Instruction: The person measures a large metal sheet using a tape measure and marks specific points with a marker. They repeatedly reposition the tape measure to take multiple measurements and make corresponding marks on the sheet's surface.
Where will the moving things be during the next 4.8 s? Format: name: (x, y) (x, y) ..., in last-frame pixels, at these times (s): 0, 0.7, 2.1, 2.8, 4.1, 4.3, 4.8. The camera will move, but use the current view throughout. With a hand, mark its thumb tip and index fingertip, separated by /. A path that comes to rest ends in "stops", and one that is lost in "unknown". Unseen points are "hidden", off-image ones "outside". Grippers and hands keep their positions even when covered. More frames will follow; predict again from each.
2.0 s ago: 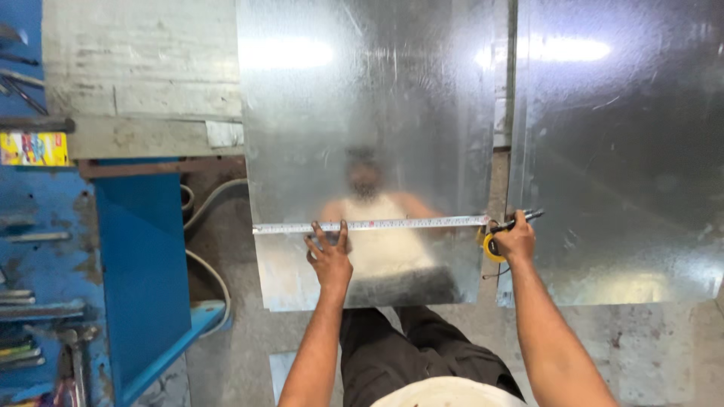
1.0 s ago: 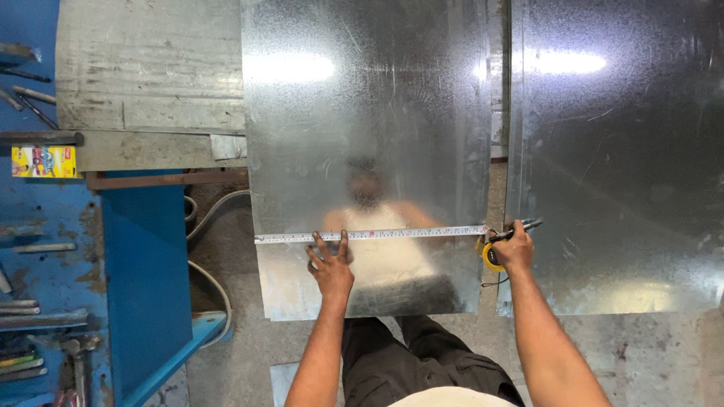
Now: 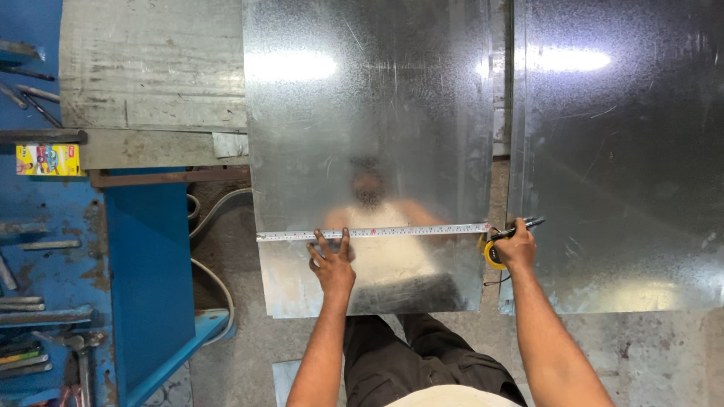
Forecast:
yellow tape measure: (496, 254) (496, 248) (517, 219) (499, 315) outside outside outside
black marker: (520, 228) (520, 221) (518, 195) (485, 283) outside outside outside
left hand: (340, 262)/(345, 230) (340, 258)/(345, 225) (342, 217)/(346, 200) (344, 342)/(336, 338) (247, 304)/(263, 300) (282, 293)/(296, 292) (367, 297)/(360, 290)
right hand: (491, 230)/(510, 229) (492, 224)/(511, 221) (506, 205)/(507, 201) (482, 292)/(473, 287) outside outside outside/(609, 398)

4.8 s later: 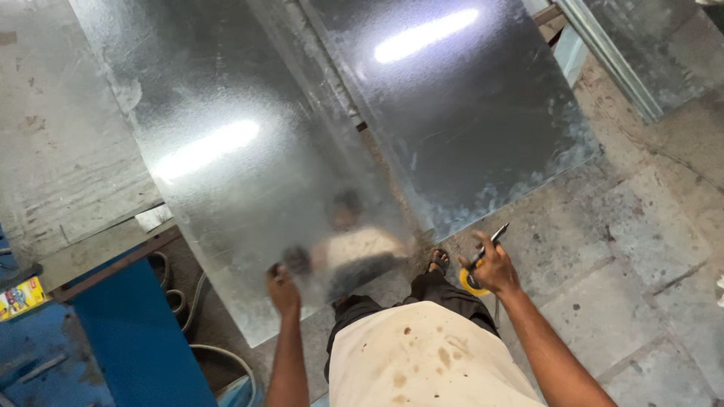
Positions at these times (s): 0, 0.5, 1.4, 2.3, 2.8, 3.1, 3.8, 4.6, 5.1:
yellow tape measure: (474, 280) (425, 263) (350, 275) (319, 307) (292, 322) (309, 319) (372, 278) (384, 237) (307, 226)
black marker: (486, 246) (437, 223) (494, 170) (471, 153) (431, 174) (398, 197) (354, 263) (374, 225) (313, 217)
large galvanized metal sheet: (450, 85) (450, 85) (351, 98) (285, 104) (254, 126) (262, 139) (262, 139) (230, 153) (215, 151)
left hand: (281, 262)/(276, 260) (408, 236)/(428, 237) (361, 267)/(346, 260) (308, 282)/(303, 283) (291, 307)/(280, 317) (312, 308)/(302, 318) (358, 285)/(327, 282) (271, 309)/(270, 310) (259, 296)/(256, 297)
right hand: (461, 262)/(476, 236) (419, 236)/(424, 223) (473, 176)/(482, 164) (447, 158)/(461, 144) (417, 185)/(423, 169) (384, 203)/(386, 191) (350, 277)/(344, 270) (365, 235)/(369, 230) (312, 230)/(307, 223)

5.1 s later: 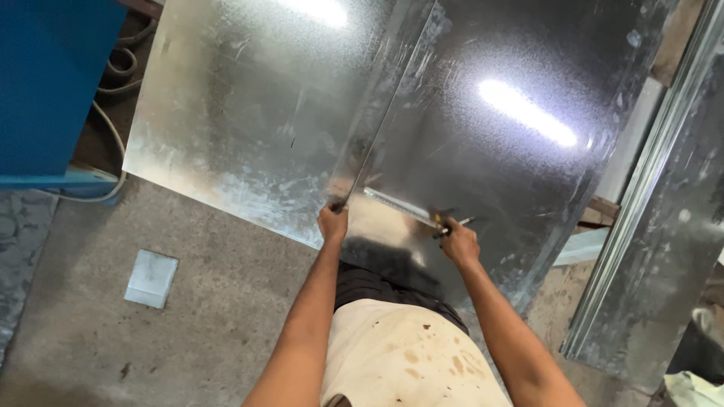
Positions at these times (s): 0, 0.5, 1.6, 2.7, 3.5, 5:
yellow tape measure: (442, 225) (450, 241) (610, 331) (614, 334) (614, 339) (465, 258)
black marker: (455, 227) (464, 243) (615, 334) (625, 339) (629, 344) (487, 240)
large galvanized metal sheet: (503, 119) (508, 130) (472, 166) stops
left hand: (345, 205)/(339, 202) (371, 202)/(365, 198) (397, 216)/(380, 195) (389, 201)/(378, 197) (382, 204)/(375, 200) (393, 207)/(358, 198)
right hand: (443, 232)/(444, 223) (449, 248)/(454, 237) (593, 319)/(614, 329) (600, 325)/(621, 334) (603, 328)/(626, 336) (456, 244)/(482, 234)

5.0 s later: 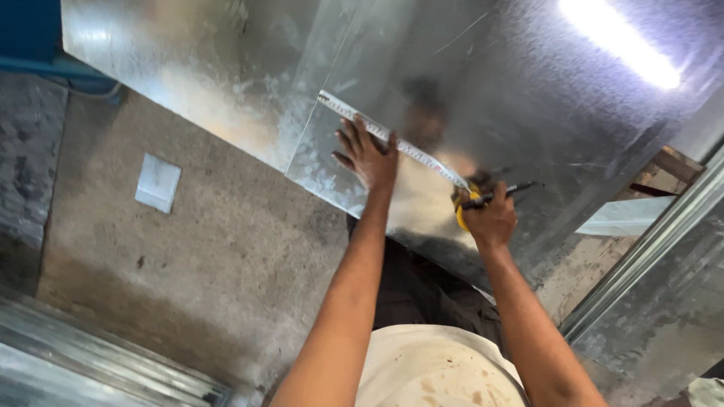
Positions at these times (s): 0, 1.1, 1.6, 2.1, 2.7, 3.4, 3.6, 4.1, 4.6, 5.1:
yellow tape measure: (466, 209) (405, 170) (402, 167) (398, 167) (392, 160) (390, 159) (389, 159) (391, 161) (389, 160) (394, 164)
black marker: (498, 194) (391, 116) (335, 103) (364, 109) (402, 117) (399, 122) (399, 122) (399, 122) (398, 122) (426, 111)
left hand: (397, 133)/(355, 115) (391, 130)/(360, 109) (391, 128)/(356, 108) (392, 127)/(358, 110) (387, 121)/(359, 105) (380, 118)/(358, 105) (379, 118)/(357, 105) (381, 120)/(359, 107) (382, 120)/(356, 103) (390, 125)/(359, 107)
right hand: (461, 191)/(493, 185) (374, 106)/(381, 98) (319, 93)/(319, 84) unknown

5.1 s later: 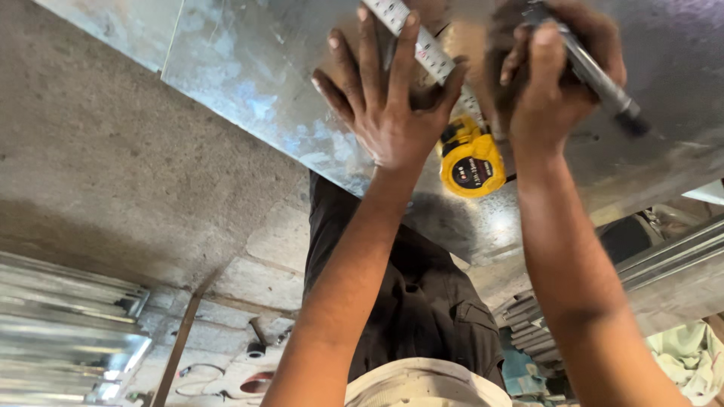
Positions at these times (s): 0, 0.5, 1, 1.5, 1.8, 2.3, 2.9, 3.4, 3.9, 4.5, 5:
yellow tape measure: (471, 163) (488, 152) (581, 172) (652, 195) (644, 196) (639, 187) (638, 195) (647, 198) stops
black marker: (588, 70) (492, 180) (627, 194) (674, 223) (677, 223) outside (665, 154) (668, 154) (664, 152) (669, 152) (673, 152)
left hand: (467, 60)/(412, 14) (480, 60)/(424, 11) (489, 61)/(439, 6) (571, 139)/(552, 88) (591, 155)/(568, 122) (596, 146)/(578, 117) (592, 146)/(571, 124) (606, 150)/(582, 114) (610, 152)/(579, 119) stops
right hand: (546, 36)/(550, 20) (462, 185)/(477, 170) (572, 195)/(607, 163) (646, 214)/(662, 196) (645, 218)/(665, 201) outside (616, 131)/(640, 120) (616, 128)/(633, 112) (607, 125)/(627, 114) (617, 120)/(634, 112) (621, 119)/(641, 112)

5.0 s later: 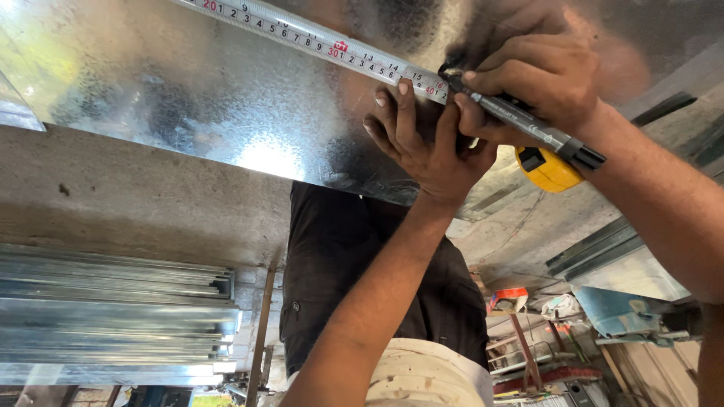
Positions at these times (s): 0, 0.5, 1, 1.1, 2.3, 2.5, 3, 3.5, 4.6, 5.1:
yellow tape measure: (549, 166) (545, 165) (543, 161) (543, 159) (483, 204) (492, 195) (446, 202) (304, 270) (159, 309) (50, 377)
black marker: (524, 120) (519, 116) (556, 98) (570, 81) (503, 228) (515, 227) (478, 230) (320, 283) (170, 306) outside
left hand: (497, 121)/(456, 89) (495, 123)/(452, 89) (494, 115)/(451, 84) (490, 109)/(450, 83) (346, 179)/(361, 160) (341, 177)/(354, 157) (285, 200)/(283, 184) (204, 296)/(194, 278) (103, 325)/(117, 298) outside/(2, 358)
right hand: (456, 96)/(477, 83) (450, 93)/(471, 80) (487, 54)/(497, 48) (501, 47)/(513, 37) (489, 233)/(499, 219) (502, 221)/(509, 205) (457, 222)/(446, 210) (308, 292)/(286, 280) (163, 311)/(123, 304) outside

